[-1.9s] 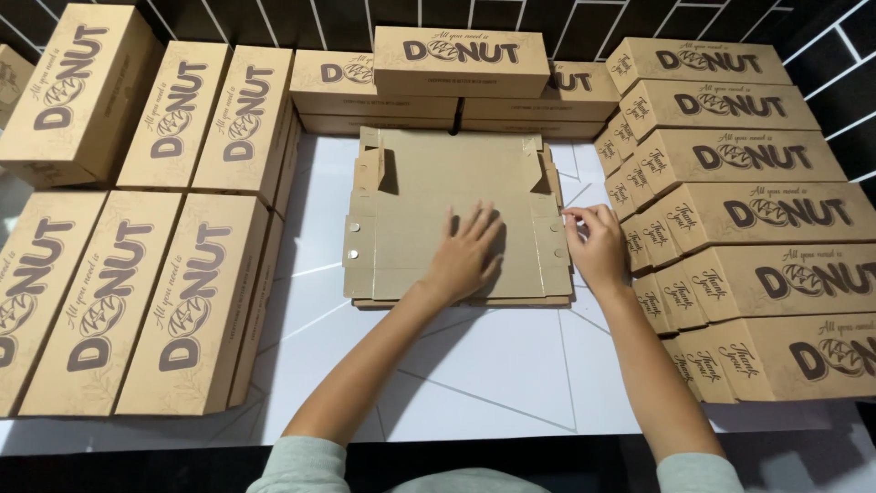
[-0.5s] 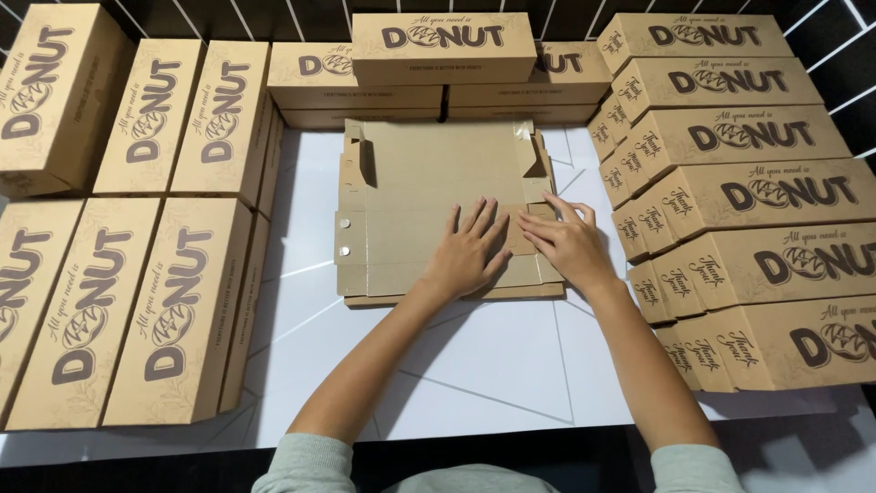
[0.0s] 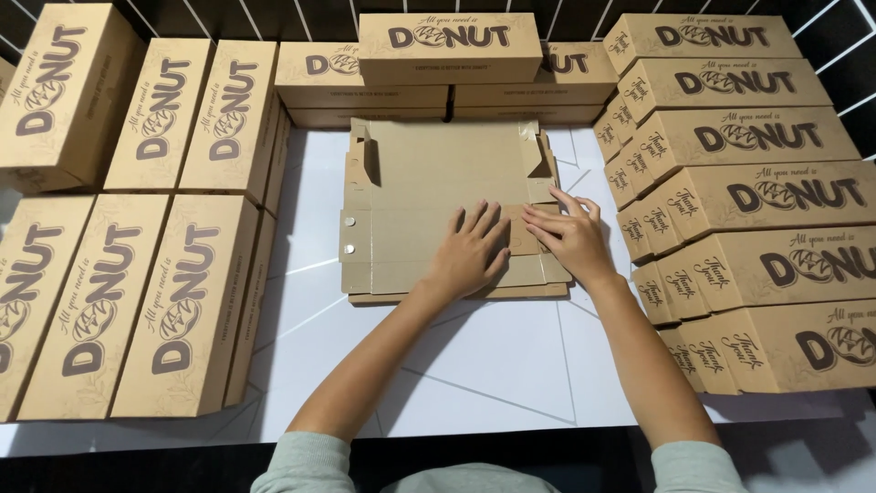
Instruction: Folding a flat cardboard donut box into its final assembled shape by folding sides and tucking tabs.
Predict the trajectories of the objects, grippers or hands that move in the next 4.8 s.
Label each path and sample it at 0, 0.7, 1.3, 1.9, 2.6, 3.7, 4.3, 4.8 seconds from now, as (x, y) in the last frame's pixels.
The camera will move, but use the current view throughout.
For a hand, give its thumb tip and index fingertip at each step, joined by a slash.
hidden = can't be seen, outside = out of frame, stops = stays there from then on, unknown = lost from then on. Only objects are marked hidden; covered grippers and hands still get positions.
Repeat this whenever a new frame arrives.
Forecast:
brown cardboard donut box: (449, 207) (452, 207) (453, 207) (453, 206) (452, 206) (452, 206) (451, 205) (449, 182)
left hand: (509, 253)/(509, 220) (367, 278)/(342, 239) (435, 276)/(395, 230) (443, 287)/(402, 241) (433, 256)/(395, 216) (377, 293)/(371, 288) (378, 278)/(374, 276) (364, 234)/(359, 221)
right hand: (529, 227)/(524, 219) (530, 228)/(524, 219) (530, 228)/(523, 220) (529, 229)/(523, 221) (530, 227)/(524, 220) (561, 279)/(572, 274) (535, 281)/(537, 266) (542, 217)/(553, 210)

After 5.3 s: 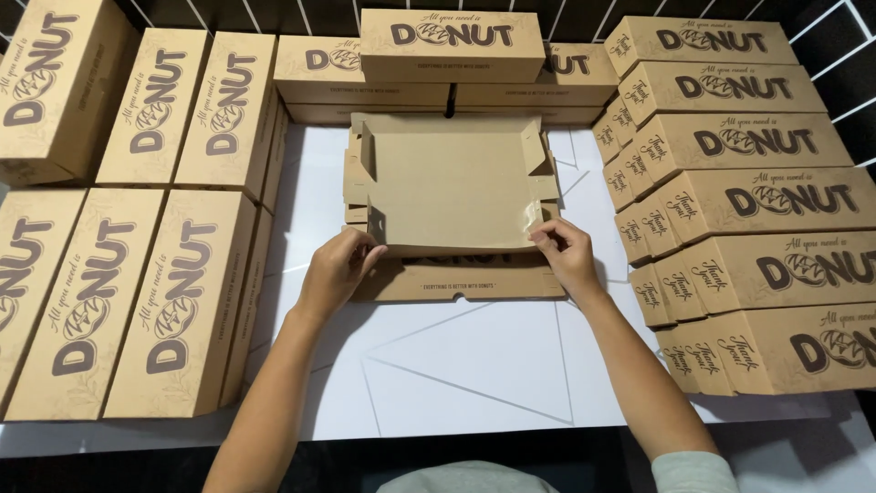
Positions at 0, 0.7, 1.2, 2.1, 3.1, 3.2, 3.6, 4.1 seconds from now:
left hand: (380, 251)/(373, 246) (385, 250)/(377, 243) (518, 251)/(527, 229) (519, 253)/(537, 232) (352, 203)/(357, 203) (333, 208)/(330, 217) (352, 229)/(355, 236) (355, 230)/(359, 238)
right hand: (531, 230)/(533, 240) (535, 230)/(541, 252) (551, 229)/(549, 223) (551, 226)/(555, 224) (481, 250)/(482, 243) (434, 258)/(429, 245) (376, 252)/(361, 226) (380, 250)/(363, 223)

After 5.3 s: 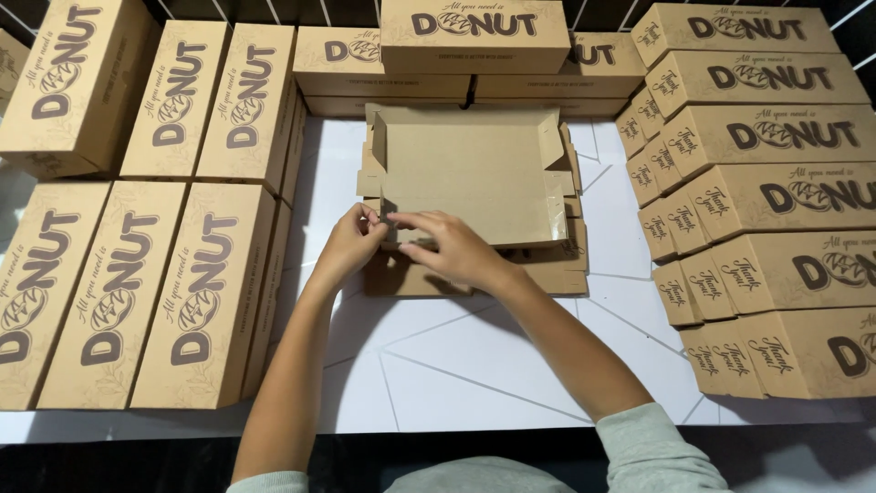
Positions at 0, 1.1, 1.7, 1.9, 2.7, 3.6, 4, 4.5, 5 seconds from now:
left hand: (383, 231)/(378, 227) (361, 171)/(357, 186) (385, 172)/(375, 177) (391, 166)/(373, 170) (385, 158)/(377, 143) (393, 147)/(402, 145) (405, 150)/(390, 161) (427, 134)/(393, 155) (407, 151)/(392, 157)
right hand: (404, 246)/(392, 218) (578, 173)/(578, 199) (542, 168)/(545, 175) (539, 168)/(564, 158) (565, 166)/(566, 169) (563, 159)/(551, 154) (558, 139)/(560, 150) (544, 155)/(558, 172) (549, 163)/(564, 169)

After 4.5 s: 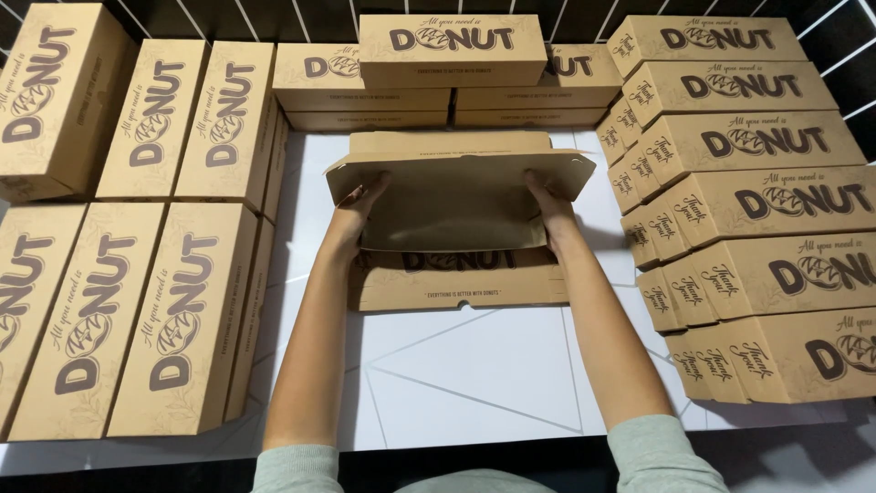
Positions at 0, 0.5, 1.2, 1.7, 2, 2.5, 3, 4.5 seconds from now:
brown cardboard donut box: (454, 201) (453, 185) (433, 174) (421, 176) (417, 182) (417, 181) (416, 180) (431, 179)
left hand: (404, 151)/(374, 170) (387, 165)/(374, 171) (351, 158)/(346, 169) (488, 200)/(490, 183) (509, 204)/(502, 194) (497, 203)/(500, 195) (501, 208)/(503, 204) (347, 173)/(344, 183)
right hand: (524, 166)/(540, 182) (529, 175)/(545, 179) (519, 179)/(525, 170) (500, 186)/(509, 178) (502, 189)/(501, 196) (509, 193)/(512, 183) (511, 189)/(511, 183) (510, 197)/(514, 214)

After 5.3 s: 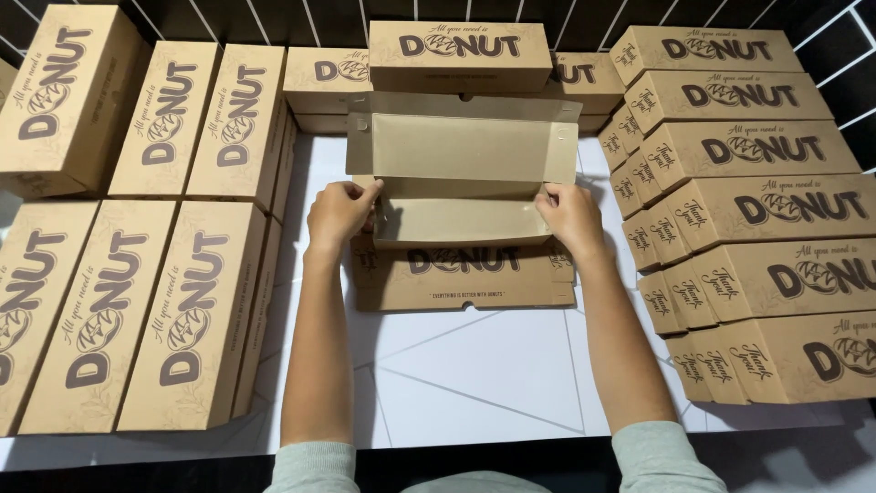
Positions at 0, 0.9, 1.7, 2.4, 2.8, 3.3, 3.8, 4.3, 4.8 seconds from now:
left hand: (377, 187)/(368, 201) (391, 207)/(382, 203) (381, 202)/(381, 204) (389, 201)/(385, 207) (384, 203)/(380, 208) (382, 204)/(382, 211) (387, 195)/(386, 205) (387, 200)/(381, 198) (369, 169)/(352, 183)
right hand: (540, 198)/(548, 214) (411, 209)/(384, 182) (410, 210)/(390, 188) (402, 209)/(387, 183) (403, 212)/(386, 184) (402, 212)/(386, 187) (402, 212)/(385, 185) (401, 216)/(385, 186) (576, 148)/(597, 120)

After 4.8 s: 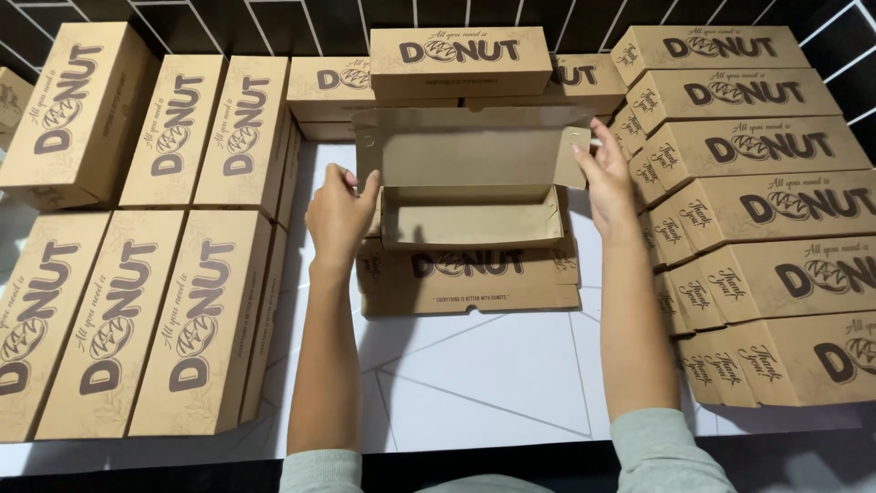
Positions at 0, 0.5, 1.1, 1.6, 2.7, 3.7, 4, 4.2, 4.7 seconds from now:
brown cardboard donut box: (472, 183) (435, 179) (415, 172) (405, 159) (398, 162) (401, 162) (406, 162) (412, 173) (489, 193)
left hand: (371, 175)/(354, 189) (470, 202)/(449, 166) (481, 201)/(471, 195) (472, 195)/(473, 192) (476, 202)/(471, 197) (473, 199)/(471, 190) (490, 211)/(492, 201) (479, 208)/(486, 192) (372, 182)/(377, 166)
right hand: (578, 150)/(599, 122) (539, 155)/(533, 144) (504, 196)/(503, 193) (494, 196)/(496, 199) (487, 202)/(486, 193) (491, 202)/(482, 196) (487, 225)/(487, 176) (491, 211)/(498, 173) (587, 161)/(606, 144)

